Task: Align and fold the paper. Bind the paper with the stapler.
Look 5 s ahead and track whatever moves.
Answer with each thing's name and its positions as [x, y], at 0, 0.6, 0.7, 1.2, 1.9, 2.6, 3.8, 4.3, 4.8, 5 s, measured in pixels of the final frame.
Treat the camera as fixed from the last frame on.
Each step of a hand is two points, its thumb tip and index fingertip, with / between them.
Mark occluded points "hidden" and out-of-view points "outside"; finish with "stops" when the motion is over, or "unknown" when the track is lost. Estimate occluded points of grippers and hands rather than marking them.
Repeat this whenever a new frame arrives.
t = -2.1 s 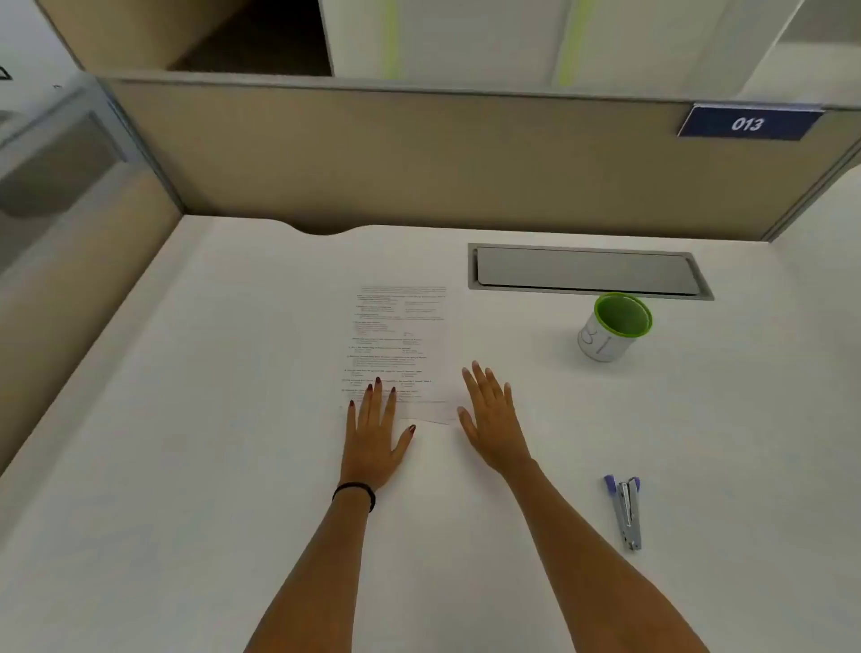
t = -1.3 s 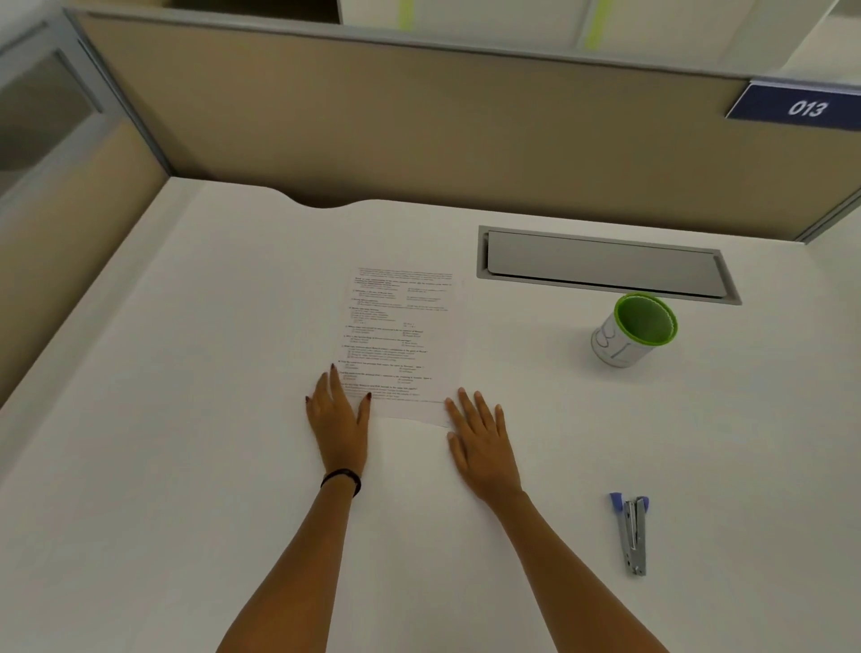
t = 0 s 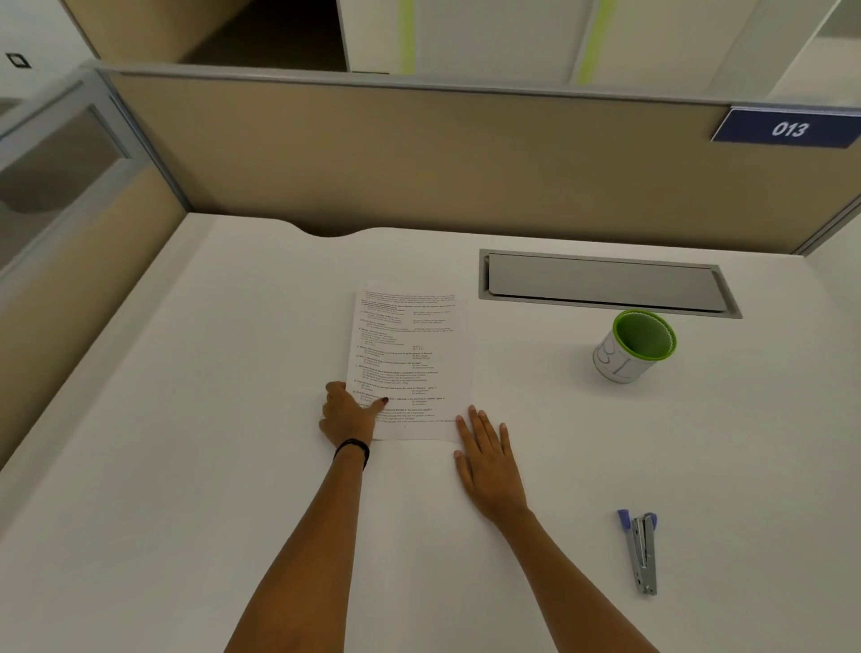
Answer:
printed paper sheets: [410, 358] [415, 363] [419, 364] [426, 350] [442, 373] [446, 560] stops
silver and blue stapler: [640, 551] [640, 551] [640, 551] [640, 551] [640, 551] [640, 551] [638, 536] [607, 503] [530, 480] [523, 483]
left hand: [387, 399]/[346, 392] [378, 388]/[366, 369] [383, 388]/[374, 365] [429, 395]/[430, 363] [409, 403]/[428, 393] [471, 494]/[480, 468] [498, 494]/[498, 454] [496, 483]/[498, 449] [499, 467]/[511, 468] [493, 464]/[502, 458]
right hand: [458, 450]/[462, 413] [467, 445]/[467, 416] [467, 434]/[466, 418] [418, 315]/[449, 303] [480, 351]/[482, 340] [502, 536]/[496, 522] [636, 545]/[636, 515] [605, 493]/[619, 476] [536, 477]/[540, 470] [526, 481]/[525, 477]

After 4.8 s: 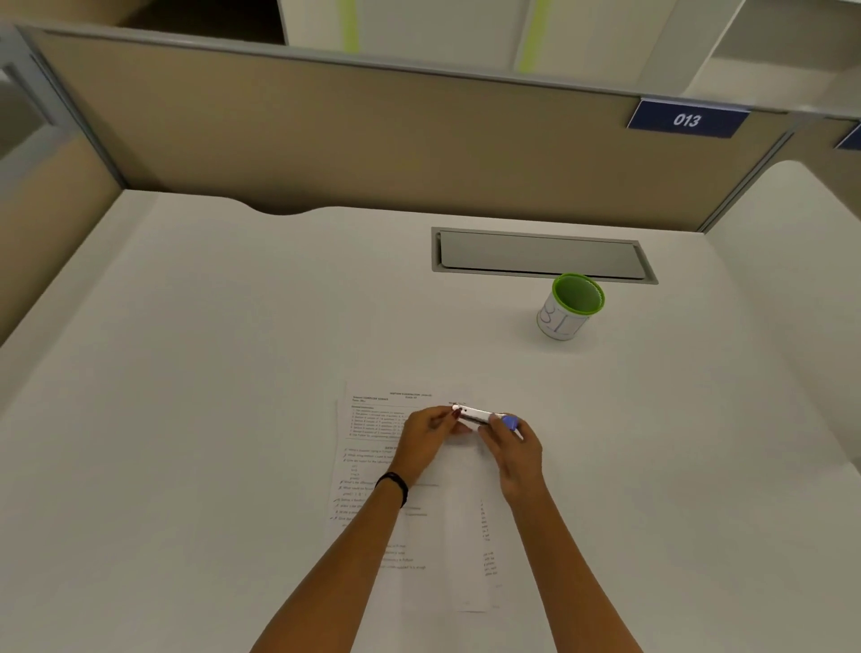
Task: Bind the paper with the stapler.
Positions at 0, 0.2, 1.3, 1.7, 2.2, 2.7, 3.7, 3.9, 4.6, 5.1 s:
silver and blue stapler: [484, 419] [478, 422] [481, 444] [489, 433] [473, 420] [467, 416] [462, 412] [462, 412] [471, 412] [474, 415]
left hand: [457, 412]/[468, 413] [451, 411]/[459, 406] [445, 405]/[448, 393] [458, 429]/[455, 402] [460, 446]/[455, 421] [457, 435]/[453, 409] [456, 436]/[454, 409] [458, 441]/[454, 411] [460, 434]/[454, 408] [460, 432]/[452, 403]
right hand: [490, 418]/[493, 414] [482, 423]/[481, 421] [477, 429]/[469, 444] [482, 433]/[488, 436] [471, 419]/[478, 415] [466, 414]/[475, 412] [462, 418]/[468, 419] [461, 415]/[468, 417] [466, 405]/[468, 427] [467, 411]/[473, 426]

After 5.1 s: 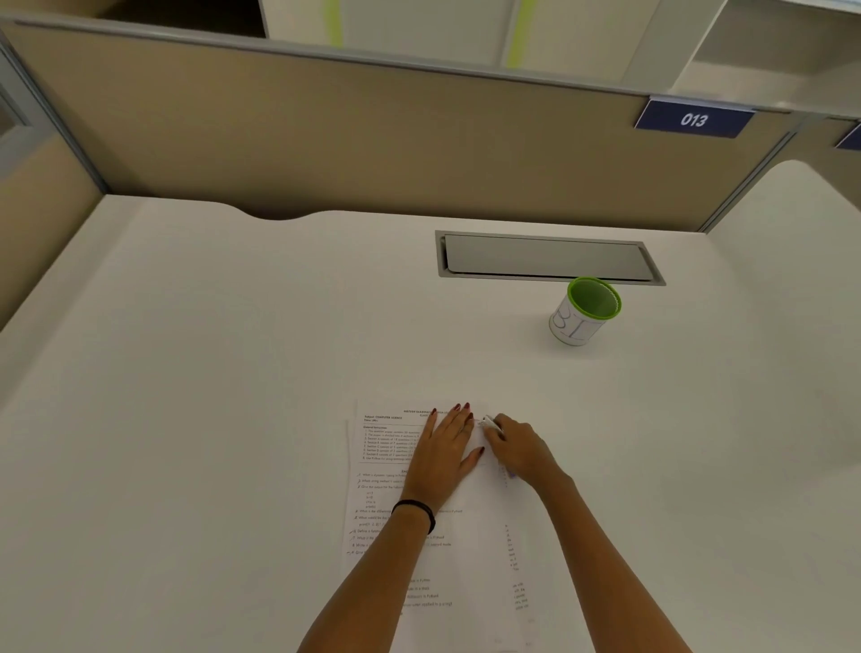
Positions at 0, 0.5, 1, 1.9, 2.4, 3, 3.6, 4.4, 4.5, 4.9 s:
silver and blue stapler: [494, 428] [489, 426] [498, 424] [483, 427] [482, 426] [481, 424] [482, 424] [496, 416] [494, 417] [509, 418]
right hand: [487, 424]/[493, 440] [483, 416]/[491, 440] [494, 418]/[501, 434] [487, 432]/[490, 425] [481, 432]/[487, 423] [481, 434]/[487, 421] [481, 432]/[487, 421] [493, 414]/[497, 420] [491, 418]/[495, 422] [498, 419]/[507, 417]

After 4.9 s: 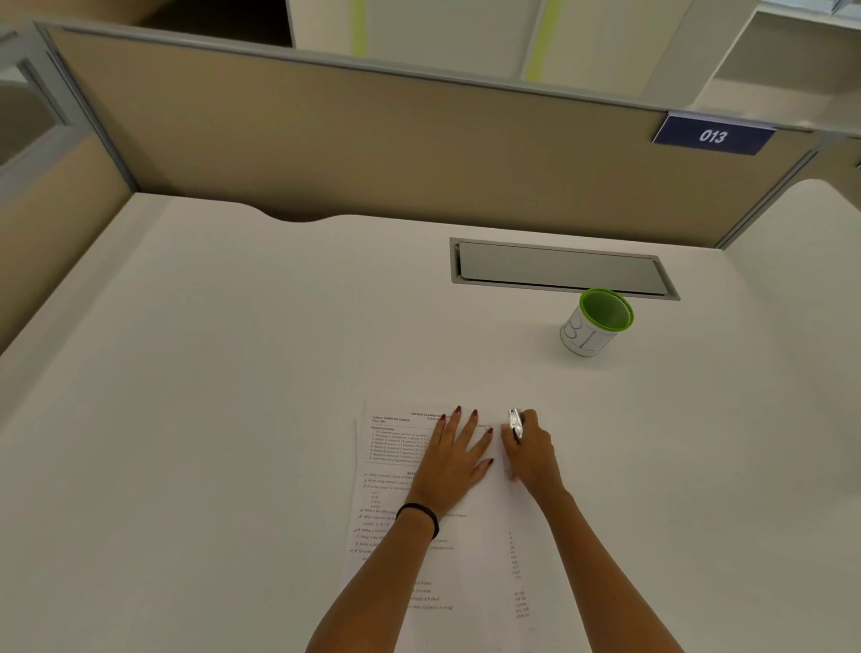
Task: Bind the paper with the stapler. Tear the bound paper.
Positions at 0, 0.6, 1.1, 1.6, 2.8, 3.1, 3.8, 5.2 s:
printed paper sheets: [436, 529] [436, 529] [436, 529] [436, 529] [436, 529] [436, 529] [438, 534] [387, 542]
silver and blue stapler: [517, 425] [504, 418] [499, 419] [529, 435] [636, 524] stops
left hand: [488, 465]/[483, 433] [487, 469]/[479, 435] [489, 463]/[480, 428] [483, 465]/[477, 430] [466, 452]/[462, 420] [466, 447]/[458, 413] [458, 429]/[461, 415] [439, 431]/[448, 451]
right hand: [505, 426]/[515, 425] [490, 418]/[503, 420] [490, 419]/[498, 426] [540, 413]/[529, 432] [533, 460]/[536, 444] [512, 441]/[521, 449] [473, 428]/[469, 431] [457, 438]/[454, 440]

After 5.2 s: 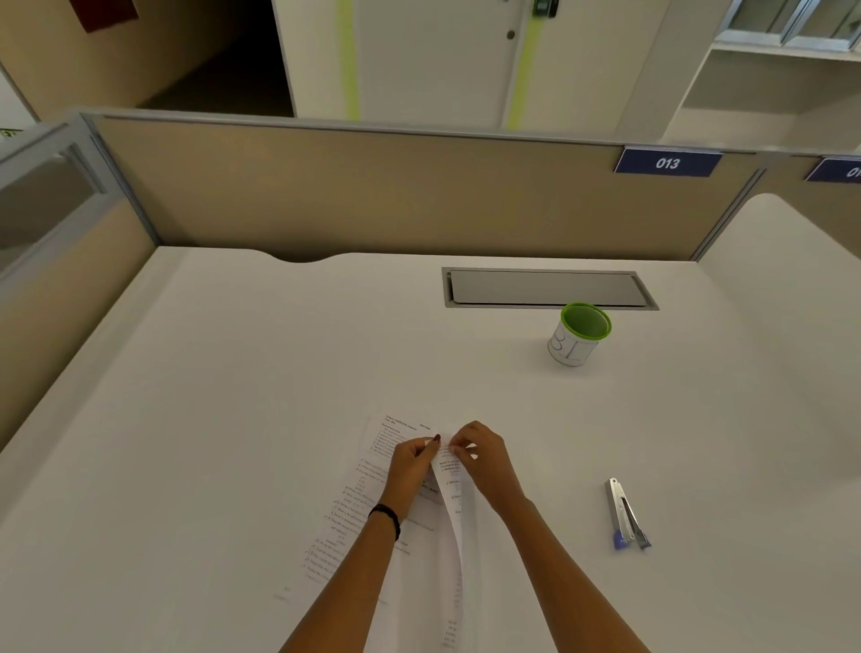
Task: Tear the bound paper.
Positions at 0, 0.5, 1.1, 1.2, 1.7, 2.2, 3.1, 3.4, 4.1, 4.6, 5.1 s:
printed paper sheets: [393, 539] [378, 538] [380, 537] [379, 537] [379, 535] [381, 537] [377, 539] [375, 539] [360, 529] [362, 526] [359, 520]

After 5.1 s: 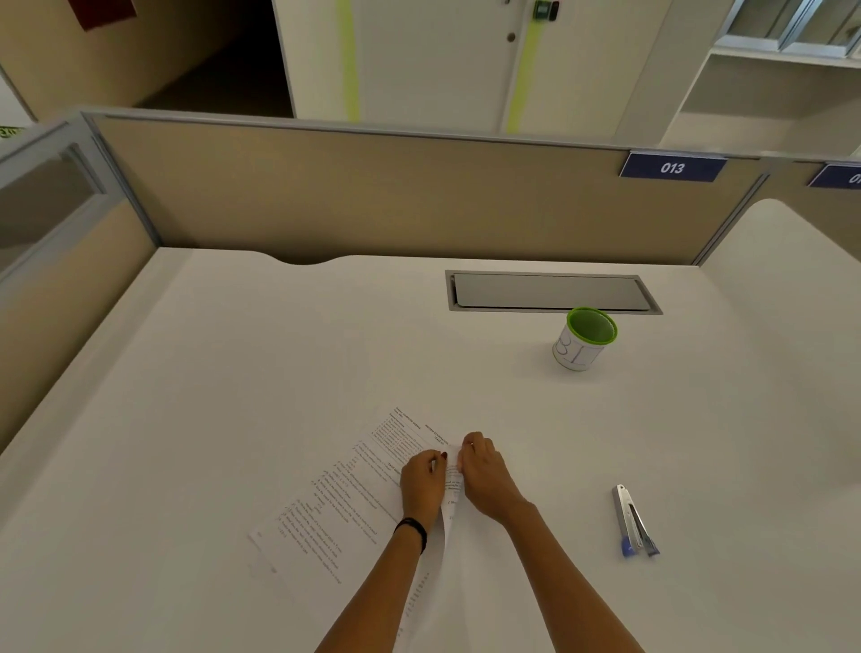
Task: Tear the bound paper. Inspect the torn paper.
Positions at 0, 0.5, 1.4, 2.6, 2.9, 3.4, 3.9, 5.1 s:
printed paper sheets: [366, 528] [368, 530] [372, 493] [378, 457] [377, 457] [406, 434] [495, 338] [486, 375]
left hand: [442, 453]/[449, 470] [441, 455]/[447, 470] [468, 467]/[466, 458] [471, 419]/[465, 417] [463, 411]/[452, 405] [477, 379]/[469, 378] [452, 289]/[452, 299] [446, 350]/[407, 324]
right hand: [461, 457]/[460, 445] [460, 455]/[458, 448] [480, 464]/[478, 449] [626, 296]/[620, 304] [608, 305]/[601, 313] [584, 315]/[579, 310] [550, 343]/[532, 328] [513, 357]/[521, 339]

